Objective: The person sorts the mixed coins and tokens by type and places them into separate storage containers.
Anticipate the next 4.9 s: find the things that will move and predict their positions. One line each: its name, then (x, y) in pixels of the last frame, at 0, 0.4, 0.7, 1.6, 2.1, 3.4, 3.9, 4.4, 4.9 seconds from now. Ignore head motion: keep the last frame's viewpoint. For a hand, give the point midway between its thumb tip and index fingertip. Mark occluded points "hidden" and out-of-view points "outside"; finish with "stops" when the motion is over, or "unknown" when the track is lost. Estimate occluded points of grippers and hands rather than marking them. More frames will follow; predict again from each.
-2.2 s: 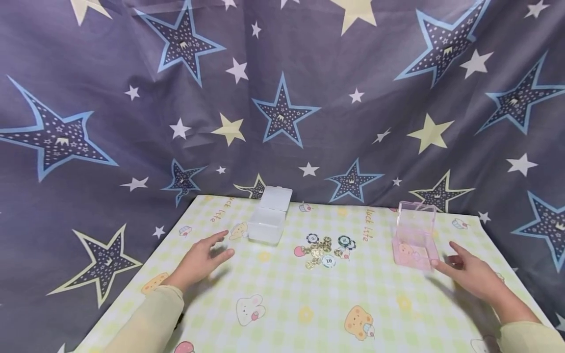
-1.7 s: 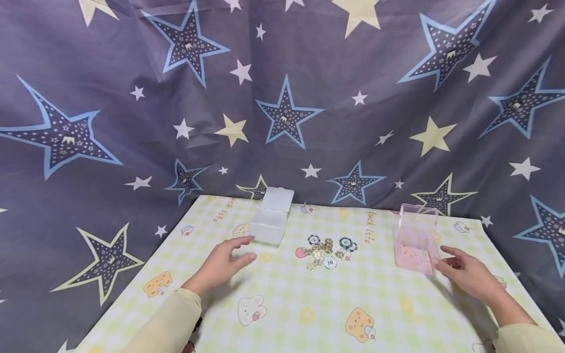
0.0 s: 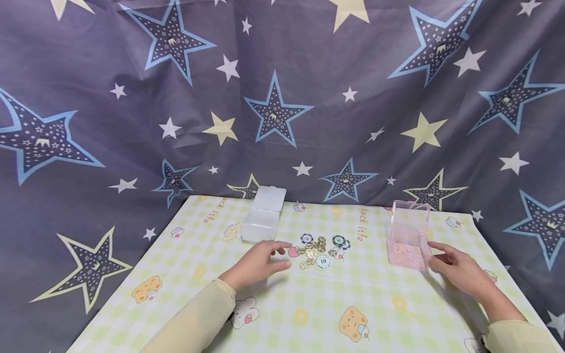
white poker chip: (323, 262) (323, 262) (323, 262) (323, 262) (323, 262) (332, 265) (333, 265) (334, 265) (342, 253)
left hand: (285, 253) (292, 255) (301, 254) (318, 260) (318, 262) (327, 265) (327, 263) (326, 261) (334, 246)

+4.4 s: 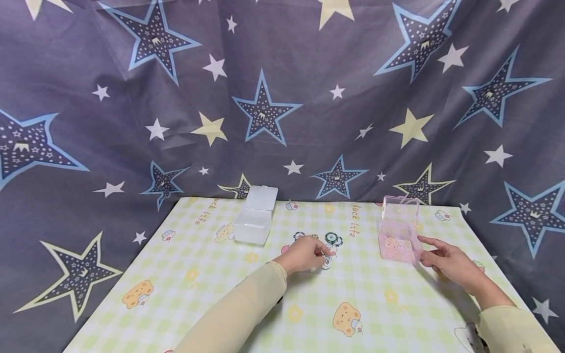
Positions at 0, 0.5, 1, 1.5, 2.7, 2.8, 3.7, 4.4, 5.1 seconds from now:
white poker chip: (327, 262) (334, 250) (361, 233) (379, 241) stops
pink translucent box with lid: (400, 232) (399, 233) (399, 233) (394, 233) (389, 234) stops
left hand: (318, 258) (326, 243) (351, 229) (367, 239) (324, 225) (325, 229) (323, 236) stops

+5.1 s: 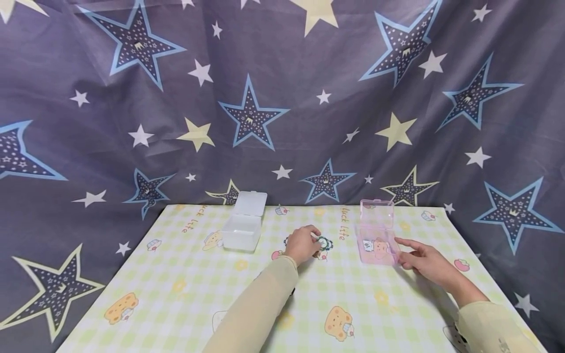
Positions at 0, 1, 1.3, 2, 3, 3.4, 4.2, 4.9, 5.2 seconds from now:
green poker chip: (322, 242) (338, 237) (349, 241) (362, 247) (374, 255) stops
left hand: (313, 239) (327, 234) (338, 237) (350, 244) (350, 242) (348, 242) (317, 239) (319, 243) (319, 246)

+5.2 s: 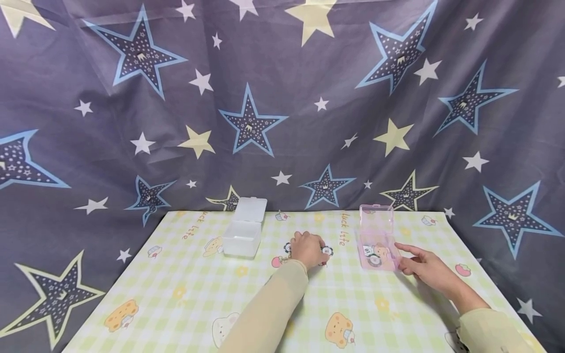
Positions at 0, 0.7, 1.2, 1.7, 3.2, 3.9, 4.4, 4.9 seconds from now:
dark blue poker chip: (328, 251) (330, 254) (341, 249) (358, 248) (368, 257) stops
left hand: (319, 251) (322, 250) (332, 246) (346, 247) (354, 247) (281, 232) (285, 245) (287, 243)

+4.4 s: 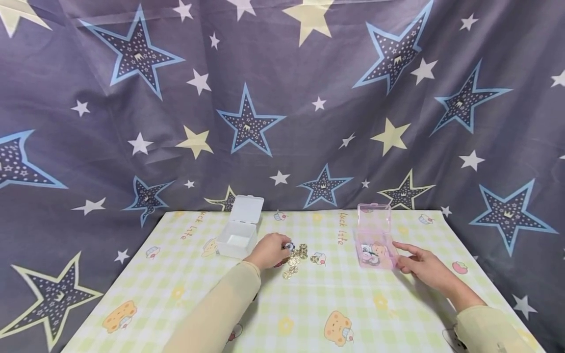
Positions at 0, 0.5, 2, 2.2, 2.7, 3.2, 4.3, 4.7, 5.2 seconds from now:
dark blue poker chip: (289, 246) (291, 246) (289, 246) (289, 247) (289, 245) (288, 246) (289, 244) (308, 236) (340, 241)
left hand: (284, 244) (285, 243) (282, 244) (283, 244) (282, 245) (282, 245) (283, 240) (299, 232) (330, 238)

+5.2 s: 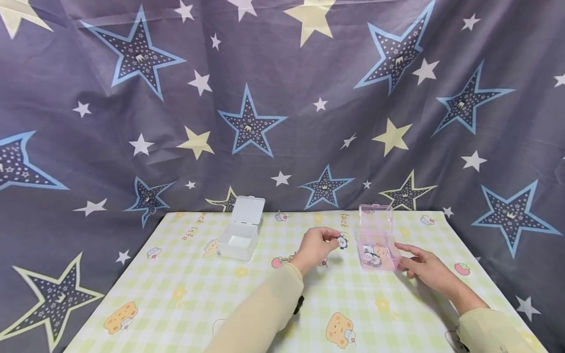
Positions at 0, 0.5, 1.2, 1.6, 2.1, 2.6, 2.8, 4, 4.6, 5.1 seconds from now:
dark blue poker chip: (342, 242) (358, 245) (365, 250) (369, 260) (369, 260) (369, 260) (369, 260) hidden hidden hidden
left hand: (332, 239) (346, 243) (353, 247) (352, 245) (349, 246) (337, 247) (319, 247) (218, 234) (220, 238) (222, 239)
right hand: (388, 250) (388, 250) (388, 250) (388, 250) (388, 250) (388, 249) (389, 249) (332, 232) (306, 252) (305, 258)

